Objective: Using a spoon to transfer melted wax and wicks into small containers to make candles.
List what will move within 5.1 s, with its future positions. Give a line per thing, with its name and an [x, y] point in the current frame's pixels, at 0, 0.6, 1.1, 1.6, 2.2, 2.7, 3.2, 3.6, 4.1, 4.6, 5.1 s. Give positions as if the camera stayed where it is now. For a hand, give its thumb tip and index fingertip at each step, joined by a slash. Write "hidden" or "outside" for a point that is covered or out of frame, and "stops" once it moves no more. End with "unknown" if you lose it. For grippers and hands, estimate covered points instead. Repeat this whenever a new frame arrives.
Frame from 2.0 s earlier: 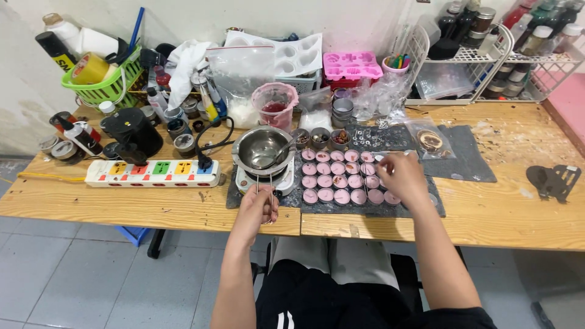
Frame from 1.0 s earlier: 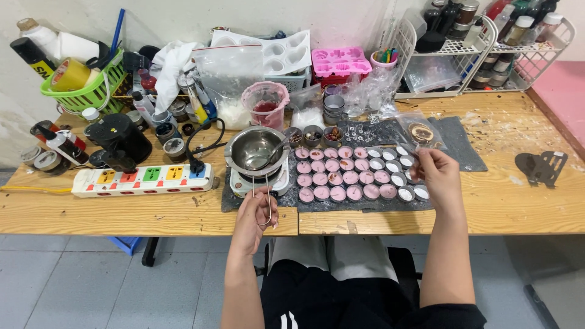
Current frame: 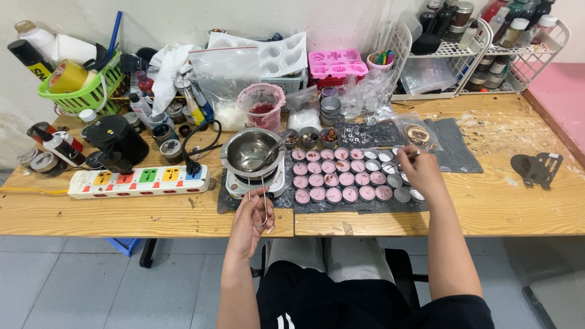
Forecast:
metal tweezers: [404, 159] [405, 162] [408, 161] [355, 138] [300, 139] [413, 181] [413, 181] [407, 160] [262, 144] [343, 153] [340, 173]
pink wax disc with wick: [378, 178] [378, 178] [378, 176] [311, 151] [259, 168] stops
pink wax disc with wick: [384, 193] [384, 193] [384, 193] [384, 193] [384, 193] [384, 193] [384, 193] [363, 163] [249, 156] [243, 160] [243, 160]
left hand: [255, 197]/[268, 190] [255, 197]/[268, 191] [254, 198]/[267, 191] [260, 200]/[275, 192] [268, 197]/[284, 191] stops
right hand: [397, 155]/[398, 160] [400, 157]/[398, 154] [405, 153]/[401, 154] [351, 131]/[347, 130] [299, 133]/[298, 131] [408, 174]/[410, 171] [408, 175]/[407, 172] [407, 153]/[403, 149] [255, 146]/[253, 137] [342, 159]/[345, 151] [332, 171]/[340, 168]

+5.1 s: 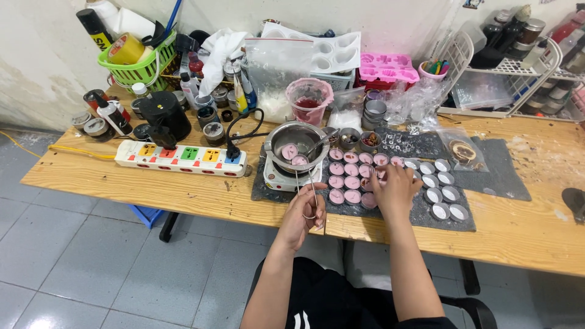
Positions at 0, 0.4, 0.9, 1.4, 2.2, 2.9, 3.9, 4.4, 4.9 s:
metal spoon: [314, 148] [312, 145] [304, 121] [305, 117] [306, 119] [294, 131] [304, 133] [305, 130] [298, 141]
pink wax disc with wick: [299, 162] [299, 162] [299, 162] [301, 148] [302, 147] [303, 154] [307, 161] [296, 145] [297, 146]
pink wax disc with wick: [289, 152] [289, 152] [289, 152] [284, 147] [287, 149] [288, 155] [295, 158] [295, 157] [300, 156]
right hand: [371, 175]/[380, 173] [324, 135]/[319, 132] [322, 132]/[317, 125] [322, 135]/[318, 128] [321, 140]/[318, 132] [313, 150]/[307, 140] [315, 145]/[315, 137] [323, 150]/[315, 141] [315, 155]/[310, 148]

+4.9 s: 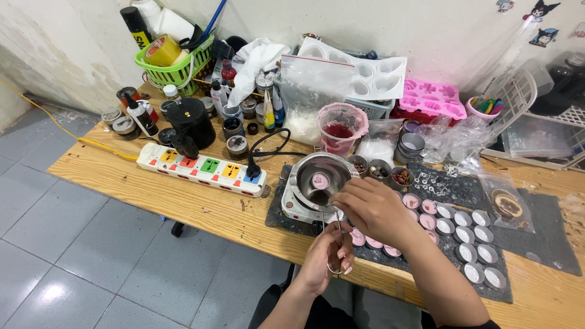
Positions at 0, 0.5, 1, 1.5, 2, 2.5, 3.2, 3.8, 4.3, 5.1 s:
metal spoon: [324, 197] [341, 168] [331, 195] [338, 169] [333, 176] [335, 186] [341, 190] [330, 174] [338, 187] [339, 188]
pink wax disc with wick: [320, 181] [314, 183] [309, 187] [309, 188] [312, 188] [310, 187] [316, 195] [320, 198] [318, 194] [316, 189]
pink wax disc with wick: [322, 195] [327, 195] [326, 189] [326, 182] [328, 184] [325, 179] [330, 184] [328, 187] [326, 187] [332, 199]
left hand: [335, 230]/[349, 231] [336, 230]/[349, 230] [335, 229]/[349, 230] [339, 228]/[351, 229] [347, 224]/[353, 225] [343, 226]/[353, 225] [344, 231]/[355, 235] [340, 228]/[352, 232] stops
right hand: [339, 204]/[335, 196] [353, 179]/[352, 173] [349, 197]/[344, 191] [351, 178]/[350, 174] [349, 188]/[343, 178] [349, 193]/[345, 186] [357, 196]/[352, 188] [350, 192]/[341, 179] [351, 195]/[349, 187] [354, 189]/[353, 184]

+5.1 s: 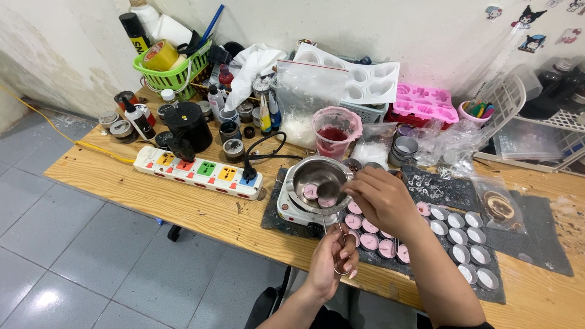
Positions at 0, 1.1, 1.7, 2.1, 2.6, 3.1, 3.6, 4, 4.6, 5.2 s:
metal spoon: [333, 190] [330, 182] [332, 178] [335, 178] [334, 178] [326, 178] [320, 190] [337, 192] [329, 178] [330, 186]
pink wax disc with wick: [326, 201] [326, 193] [327, 191] [326, 189] [328, 190] [329, 189] [329, 194] [325, 190] [311, 183] [321, 181]
right hand: [348, 191]/[347, 187] [341, 193]/[340, 185] [347, 189]/[345, 181] [347, 189]/[346, 181] [349, 192]/[344, 182] [344, 193]/[337, 184] [341, 198]/[334, 191] [356, 196]/[351, 188] [341, 189]/[339, 181] [341, 197]/[341, 190]

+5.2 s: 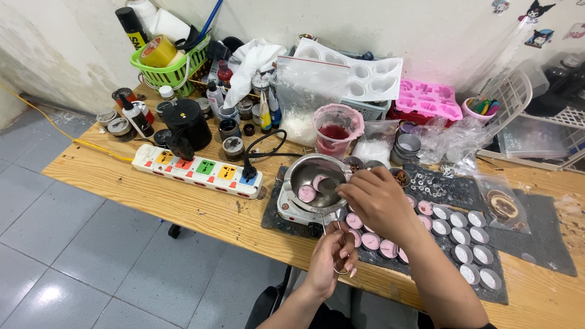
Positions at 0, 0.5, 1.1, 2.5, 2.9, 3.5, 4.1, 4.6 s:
pink wax disc with wick: [320, 182] [324, 187] [322, 190] [320, 198] [321, 190] stops
right hand: [341, 198]/[340, 191] [349, 190]/[347, 184] [344, 189]/[345, 182] [336, 187]/[336, 182] [353, 182]/[351, 177] [346, 202]/[341, 191] [355, 206]/[350, 198] [352, 194]/[350, 187]

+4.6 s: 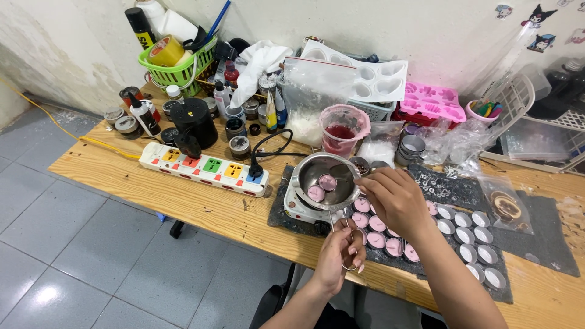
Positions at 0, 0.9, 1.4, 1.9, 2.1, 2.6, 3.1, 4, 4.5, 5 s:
metal spoon: [344, 174] [330, 182] [342, 174] [341, 183] [344, 181] [332, 186] [343, 181] [338, 181] [342, 178] [335, 181]
pink wax disc with wick: [327, 183] [327, 190] [330, 180] [332, 191] [332, 190] [329, 193] [329, 196] [328, 194] [328, 190] [322, 185]
right hand: [360, 188]/[358, 180] [338, 189]/[337, 182] [360, 186]/[358, 180] [364, 203]/[360, 193] [367, 204]/[363, 194] [344, 203]/[341, 193] [371, 181]/[365, 179] [351, 180]/[348, 175] [358, 185]/[356, 179] [355, 197]/[349, 187]

